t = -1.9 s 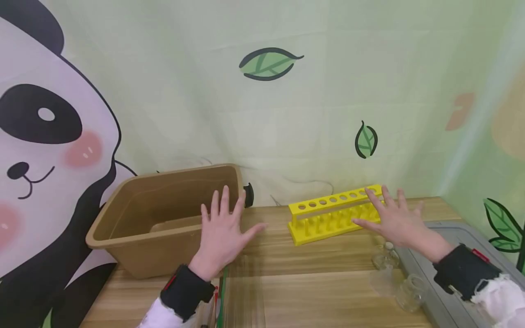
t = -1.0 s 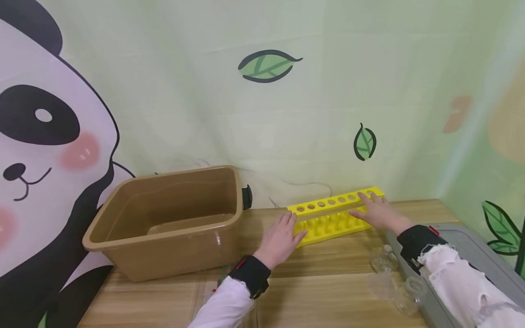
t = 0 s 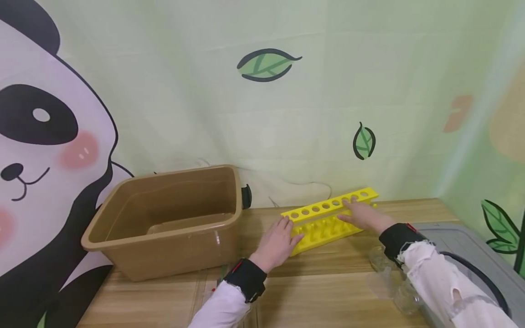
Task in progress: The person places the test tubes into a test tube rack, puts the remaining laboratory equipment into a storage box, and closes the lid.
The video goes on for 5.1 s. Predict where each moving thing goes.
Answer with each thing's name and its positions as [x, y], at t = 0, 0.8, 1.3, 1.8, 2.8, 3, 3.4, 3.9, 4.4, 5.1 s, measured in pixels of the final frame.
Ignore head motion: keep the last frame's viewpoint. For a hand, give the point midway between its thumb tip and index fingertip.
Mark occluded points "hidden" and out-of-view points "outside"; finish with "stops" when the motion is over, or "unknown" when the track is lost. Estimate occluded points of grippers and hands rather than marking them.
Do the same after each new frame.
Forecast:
yellow test tube rack: [330, 220] [317, 236] [318, 239] [321, 239] stops
left hand: [292, 224] [272, 233] [269, 233] [270, 228] [272, 224] [269, 222] [258, 246] [224, 271] [224, 278] [227, 281]
right hand: [331, 205] [322, 217] [325, 220] [322, 217] [329, 219] [330, 218] [346, 217] stops

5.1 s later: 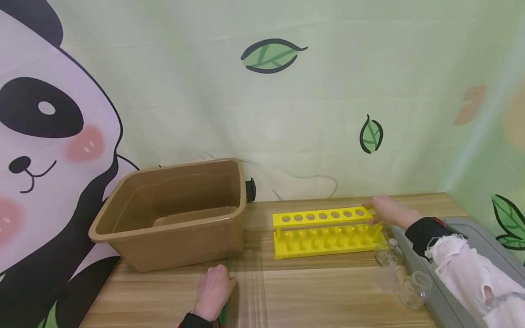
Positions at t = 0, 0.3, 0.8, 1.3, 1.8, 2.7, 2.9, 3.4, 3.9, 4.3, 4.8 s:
clear glass test tube: [237, 289] [236, 287] [234, 286] [233, 281] [237, 273] [265, 230] [263, 223] [269, 211] [277, 202] [283, 196] [286, 197]
left hand: [232, 274] [233, 273] [234, 270] [233, 263] [237, 254] [261, 210] [261, 203] [266, 193] [273, 187] [279, 185] [282, 188]

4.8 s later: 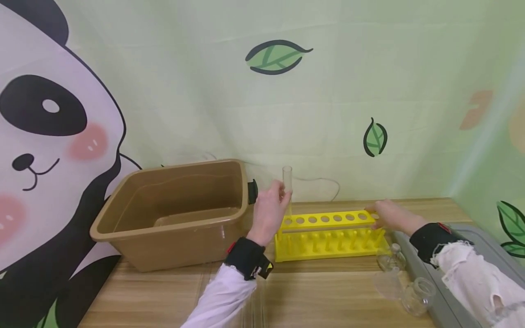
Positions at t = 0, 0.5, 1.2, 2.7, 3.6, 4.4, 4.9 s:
clear glass test tube: [288, 200] [288, 208] [289, 213] stops
left hand: [285, 190] [284, 196] [285, 200] [284, 204] [275, 228] [243, 264] [241, 273]

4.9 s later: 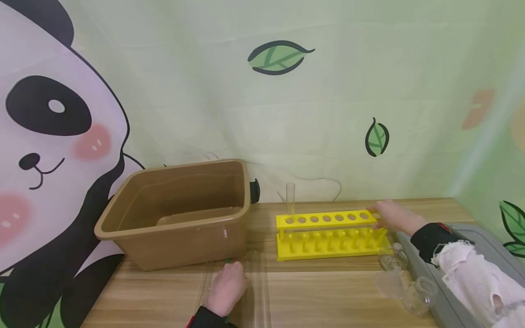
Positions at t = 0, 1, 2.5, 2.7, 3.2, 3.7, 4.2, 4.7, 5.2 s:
clear glass test tube: [248, 292] [249, 290] [255, 277] [262, 269] [282, 231] [292, 214] [300, 205] [303, 196] [304, 196]
left hand: [243, 272] [243, 273] [251, 246] [258, 232] [277, 209] [287, 193] [296, 188] [297, 183] [298, 181]

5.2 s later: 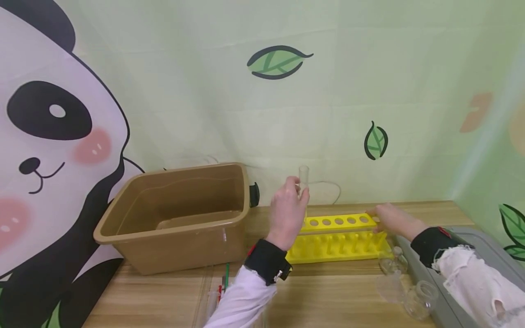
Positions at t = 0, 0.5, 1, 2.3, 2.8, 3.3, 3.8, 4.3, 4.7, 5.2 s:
yellow test tube rack: [332, 237] [332, 237] [332, 237] [332, 237] [332, 237] [332, 237] [332, 237] [331, 238] [325, 238] [318, 239]
clear glass test tube: [304, 200] [304, 210] [303, 215] [300, 218] [295, 220] stops
left hand: [297, 185] [298, 193] [297, 202] [297, 212] [284, 231] [266, 246] [275, 228] [276, 227] [271, 228] [265, 228]
right hand: [358, 220] [358, 220] [358, 220] [359, 220] [358, 220] [358, 220] [359, 220] [357, 219] [353, 220] [347, 222]

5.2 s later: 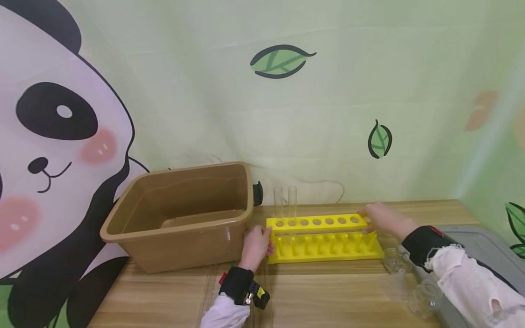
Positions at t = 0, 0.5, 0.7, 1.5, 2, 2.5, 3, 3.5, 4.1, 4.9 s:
clear glass test tube: hidden hidden hidden [255, 294] [255, 292] [253, 289] [256, 283] [266, 278] [276, 265] [292, 227]
left hand: [268, 227] [268, 242] [258, 252] [249, 275] [251, 279] [250, 274] [254, 271] [263, 266] [271, 247] [288, 216]

